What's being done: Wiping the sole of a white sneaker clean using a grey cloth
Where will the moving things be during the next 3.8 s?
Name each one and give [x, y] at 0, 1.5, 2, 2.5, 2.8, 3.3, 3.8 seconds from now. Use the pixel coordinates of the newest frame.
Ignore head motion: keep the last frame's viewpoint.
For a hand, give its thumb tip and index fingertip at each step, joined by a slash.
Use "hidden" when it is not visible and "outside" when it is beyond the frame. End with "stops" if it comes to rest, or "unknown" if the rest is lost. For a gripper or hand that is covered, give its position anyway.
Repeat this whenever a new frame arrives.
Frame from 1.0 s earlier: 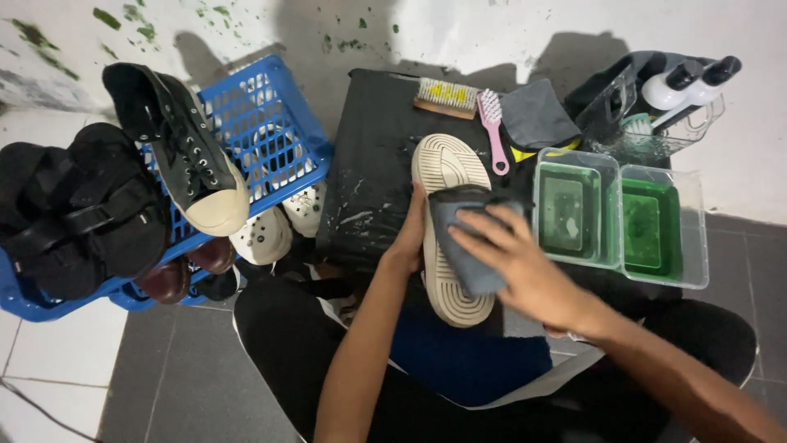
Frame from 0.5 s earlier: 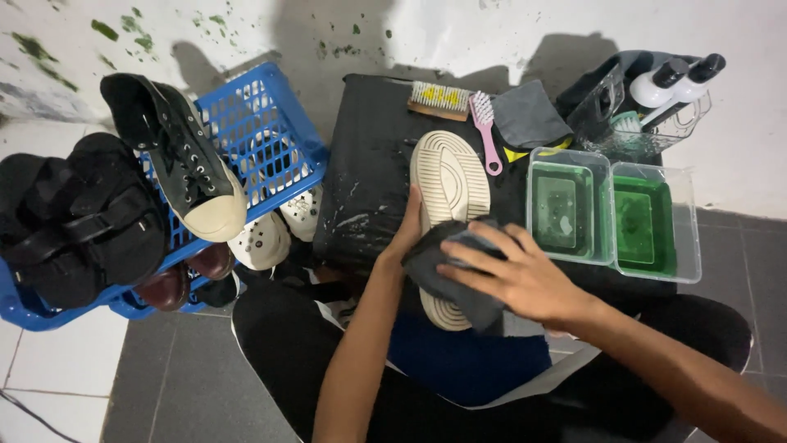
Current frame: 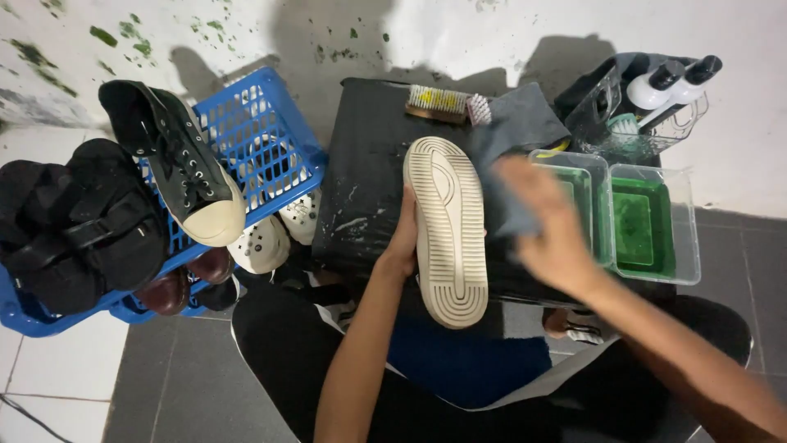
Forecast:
grey cloth: [507, 187] [468, 206] [457, 274] [462, 183] [471, 203] [462, 306] [477, 266]
left hand: [405, 171]/[455, 189] [409, 179]/[446, 198] [407, 171]/[447, 186] [414, 179]/[442, 193] [411, 176]/[446, 191] [410, 191]/[432, 185] [397, 179]/[423, 179]
right hand: [528, 210]/[501, 173] [488, 245]/[448, 203] [492, 305]/[434, 289] [488, 200]/[462, 180] [494, 241]/[452, 194] [475, 343]/[437, 319] [517, 289]/[473, 275]

